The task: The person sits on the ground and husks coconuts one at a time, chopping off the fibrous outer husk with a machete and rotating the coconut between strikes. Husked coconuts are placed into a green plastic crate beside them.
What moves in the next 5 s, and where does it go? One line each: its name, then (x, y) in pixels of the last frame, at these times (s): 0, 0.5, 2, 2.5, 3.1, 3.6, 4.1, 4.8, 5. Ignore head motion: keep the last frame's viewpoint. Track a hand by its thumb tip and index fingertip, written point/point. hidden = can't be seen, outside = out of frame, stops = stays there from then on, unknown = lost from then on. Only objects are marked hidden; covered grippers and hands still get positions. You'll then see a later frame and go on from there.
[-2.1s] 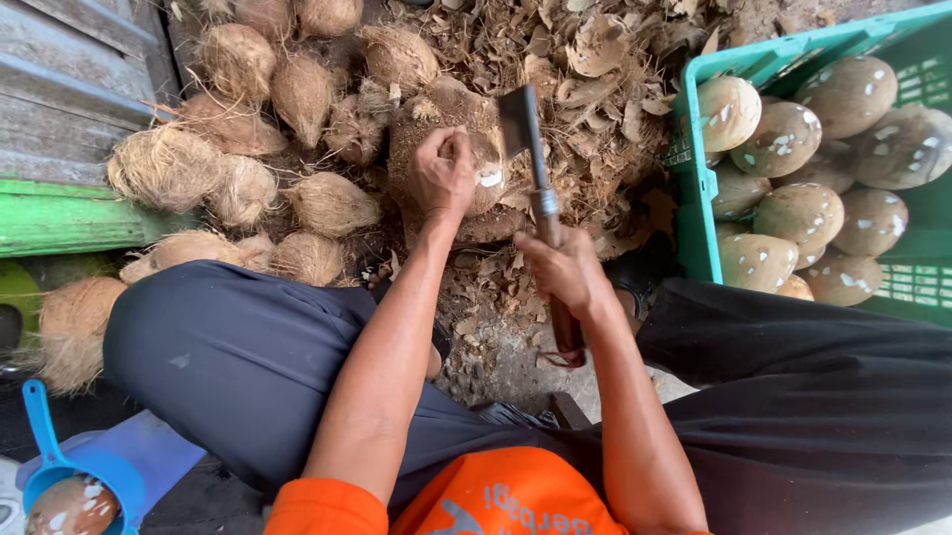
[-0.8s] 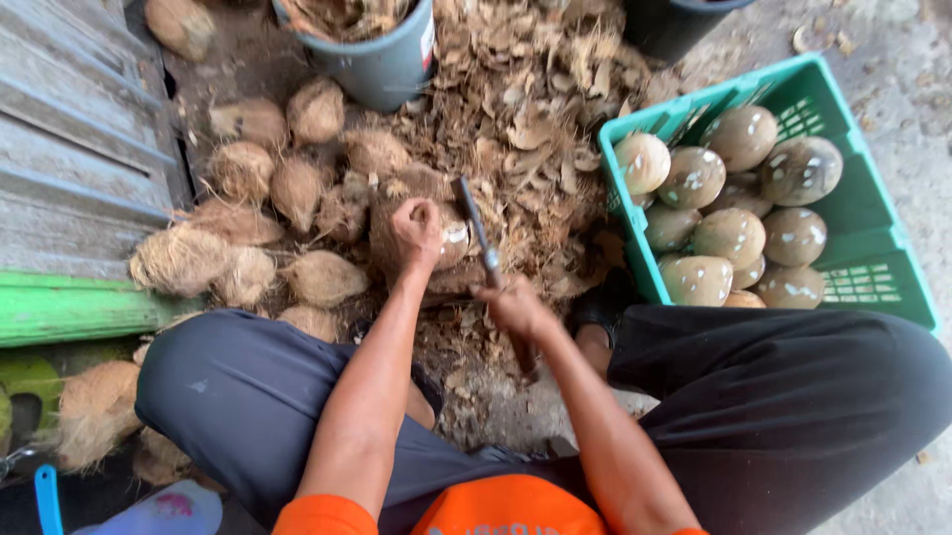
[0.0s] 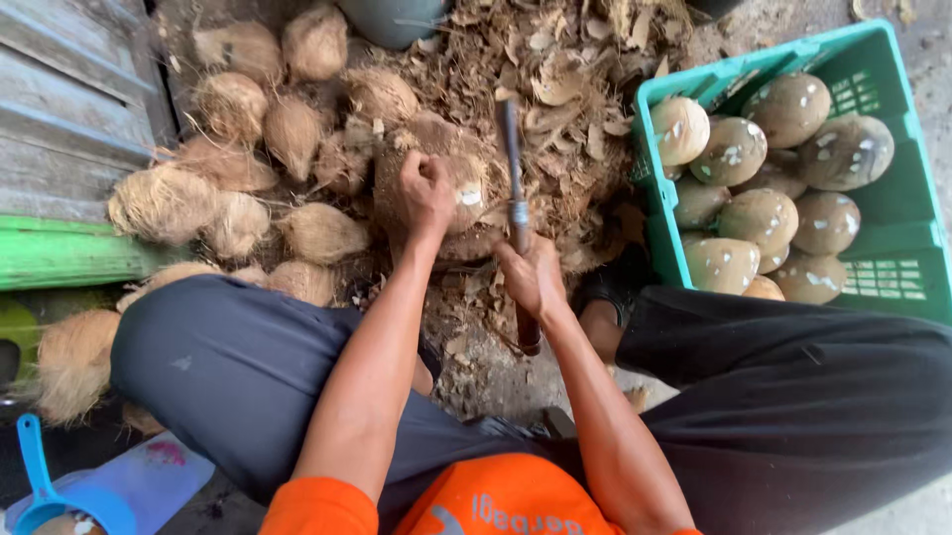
machete with wooden handle: (518, 214) (515, 221) (521, 221) (523, 201) (500, 220) (499, 228) (498, 233) (498, 222) (503, 223)
coconut with exposed white flesh: (452, 192) (444, 194) (438, 191) (444, 192) (447, 194) (439, 195) (443, 195) (437, 196) (426, 193)
left hand: (435, 153)/(436, 172) (440, 147)/(424, 170) (424, 158)/(412, 152) (432, 155)/(428, 174) (437, 158)/(438, 176) (422, 160)/(423, 166) (433, 160)/(429, 180) (458, 171)/(427, 168) (424, 177)/(414, 166)
right hand: (498, 240)/(512, 264) (500, 249)/(512, 264) (500, 242)/(509, 262) (493, 224)/(508, 249) (486, 245)/(483, 254) (486, 252)/(494, 271) (486, 255)/(501, 268) (486, 251)/(502, 270) (485, 246)/(497, 255)

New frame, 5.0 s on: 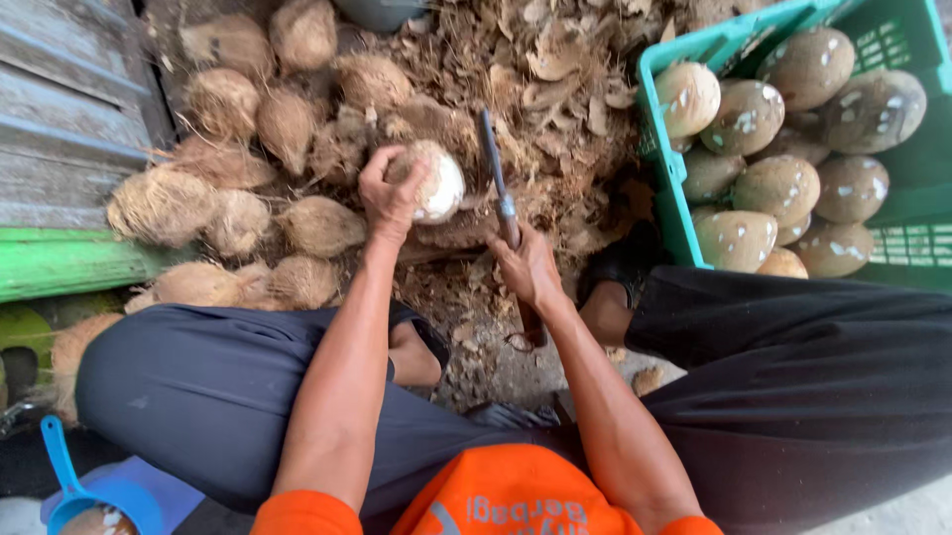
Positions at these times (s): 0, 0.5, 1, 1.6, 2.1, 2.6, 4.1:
machete with wooden handle: (506, 208) (491, 219) (512, 214) (592, 172) (519, 191) (515, 201) (504, 226)
coconut with exposed white flesh: (425, 181) (413, 179) (436, 180) (436, 178) (446, 184) stops
left hand: (422, 165)/(412, 154) (398, 145)/(395, 163) (453, 174)/(417, 149) (444, 163)/(416, 150) (422, 140)/(436, 172) (418, 148)/(433, 177) (412, 153)/(429, 175)
right hand: (489, 233)/(501, 241) (480, 245)/(495, 263) (500, 240)/(512, 254) (564, 195)/(570, 210) (498, 221)/(507, 233) (495, 223)/(503, 239) (487, 245)/(497, 260)

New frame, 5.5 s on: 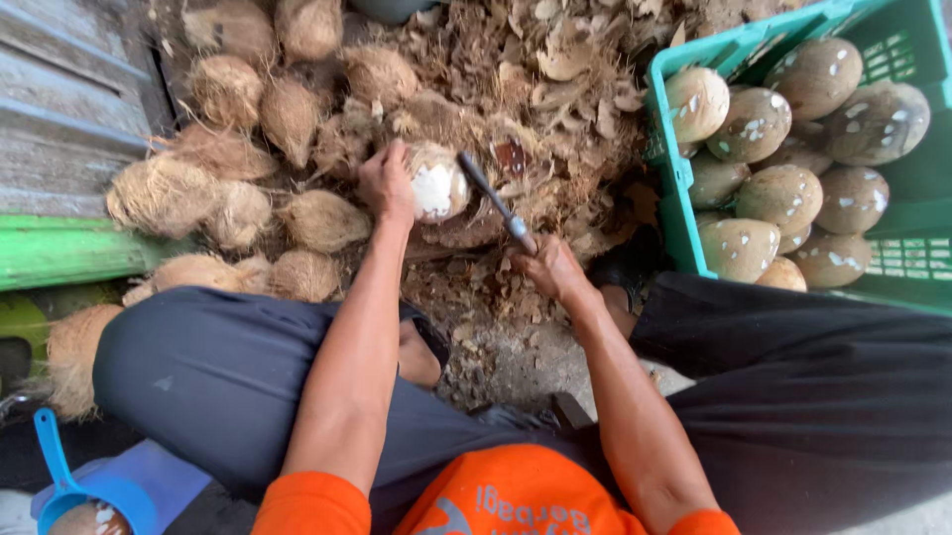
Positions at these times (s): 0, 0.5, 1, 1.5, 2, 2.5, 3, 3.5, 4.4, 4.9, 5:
machete with wooden handle: (515, 226) (507, 219) (501, 217) (498, 229) (503, 231) (511, 250) (511, 275) (489, 225) (523, 224) (537, 186) (514, 210)
coconut with exposed white flesh: (431, 183) (429, 189) (421, 183) (429, 56) outside stops
brown fibrous coconut: (379, 74) (379, 74) (379, 74) (379, 74) (379, 74) (379, 74) (377, 73) (349, 41) (405, 147) (430, 162) (434, 161)
left hand: (399, 148)/(413, 160) (436, 162)/(356, 140) (434, 161)/(371, 150) (435, 20)/(374, 35) (416, 45)/(395, 42) (372, 101)/(340, 104) (415, 98)/(339, 85) (410, 105)/(324, 4) (434, 164)/(363, 110) (439, 127)/(392, 103) (410, 117)/(403, 131)
right hand: (513, 257)/(526, 268) (494, 248)/(512, 259) (484, 244)/(504, 256) (480, 256)/(496, 269) (483, 256)/(502, 269) (488, 270)/(507, 287) (487, 292)/(508, 316) (482, 256)/(495, 259) (528, 255)/(530, 251) (525, 224)/(532, 219) (504, 236)/(514, 232)

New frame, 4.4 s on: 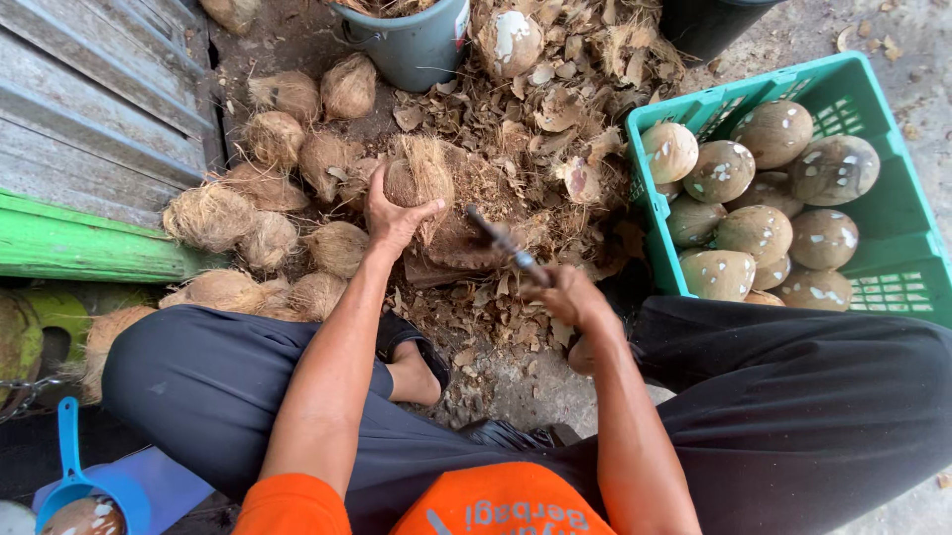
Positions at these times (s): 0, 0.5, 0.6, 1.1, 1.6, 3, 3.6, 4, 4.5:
machete with wooden handle: (524, 262) (536, 227) (515, 248) (552, 221) (514, 266) (534, 224) (518, 254) (638, 147) (661, 160)
brown fibrous coconut: (418, 178) (438, 192) (442, 193) (457, 203) (452, 207) (450, 200) (449, 203) stops
left hand: (445, 206)/(386, 160) (450, 174)/(411, 155) (426, 166)/(420, 180) (454, 176)/(452, 179) (453, 187)/(450, 178) (449, 182)/(445, 182) (459, 179)/(442, 171) (440, 182)/(438, 200) (446, 186)/(442, 196)
right hand: (528, 289)/(530, 288) (525, 260)/(532, 257) (506, 271)/(515, 270) (518, 239)/(521, 257) (504, 274)/(506, 290) (520, 251)/(515, 261) (503, 285)/(511, 280) (580, 203)/(592, 209) (583, 208)/(586, 246)

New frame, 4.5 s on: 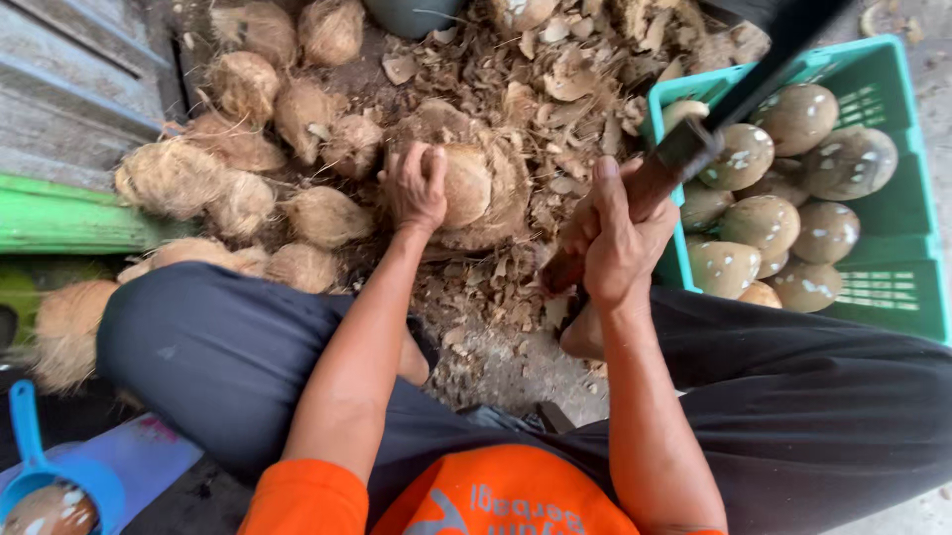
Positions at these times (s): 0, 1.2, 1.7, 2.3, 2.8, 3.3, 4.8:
machete with wooden handle: (687, 149) (630, 146) (617, 176) (510, 223) (568, 196) (541, 212) (541, 212)
brown fibrous coconut: (452, 184) (458, 184) (457, 187) (444, 190) (457, 183) (448, 178) (434, 174)
left hand: (441, 150)/(434, 160) (445, 160)/(429, 173) (440, 163)/(427, 177) (416, 156)/(418, 180) (471, 171)/(438, 151) (470, 167)/(442, 155) (461, 169)/(446, 145)
right hand: (597, 193)/(595, 233) (571, 190)/(576, 221) (550, 209)/(557, 238) (495, 236)/(504, 258) (542, 232)/(566, 221) (462, 231)/(476, 218) (464, 200)/(477, 210)

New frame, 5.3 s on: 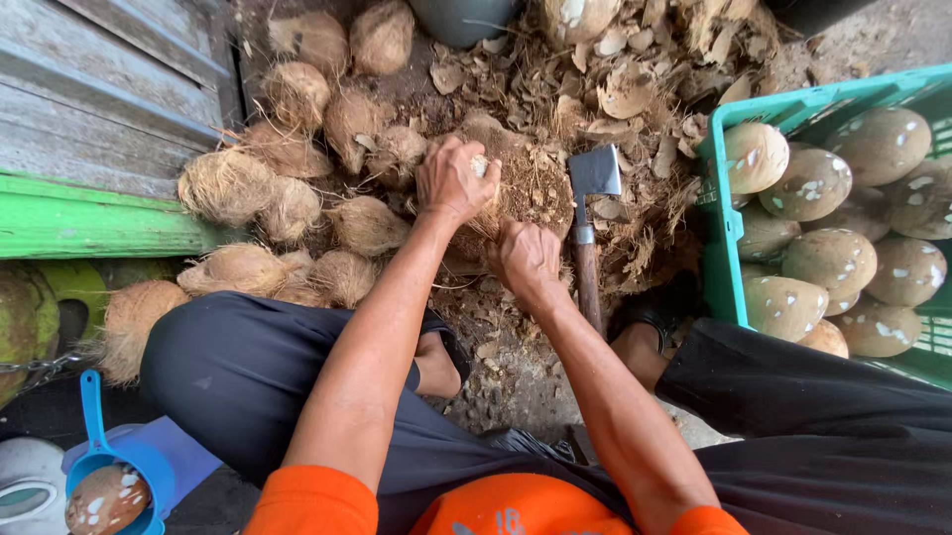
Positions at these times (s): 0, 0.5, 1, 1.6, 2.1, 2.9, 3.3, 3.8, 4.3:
machete with wooden handle: (583, 233) (583, 233) (583, 233) (583, 233) (583, 233) (591, 215) (633, 199) (632, 221) (597, 245)
brown fibrous coconut: (470, 178) (452, 190) (461, 193) (445, 191) (447, 196) (465, 190) (485, 189) stops
strip of husk fiber: (495, 226) (475, 240) (500, 252) (522, 357) hidden hidden hidden hidden hidden
left hand: (497, 167)/(480, 158) (481, 190)/(458, 173) (494, 187)/(466, 155) (466, 163)/(441, 172) (480, 168)/(435, 161) (456, 153)/(444, 169) (485, 155)/(469, 157) (463, 143)/(467, 156) (460, 150)/(469, 168)
right hand: (499, 235)/(507, 245) (488, 248)/(492, 258) (518, 268)/(529, 279) (549, 414)/(553, 396) outside (580, 246)/(598, 237) (599, 243)/(612, 224) (584, 256)/(584, 275) (547, 258)/(551, 275)

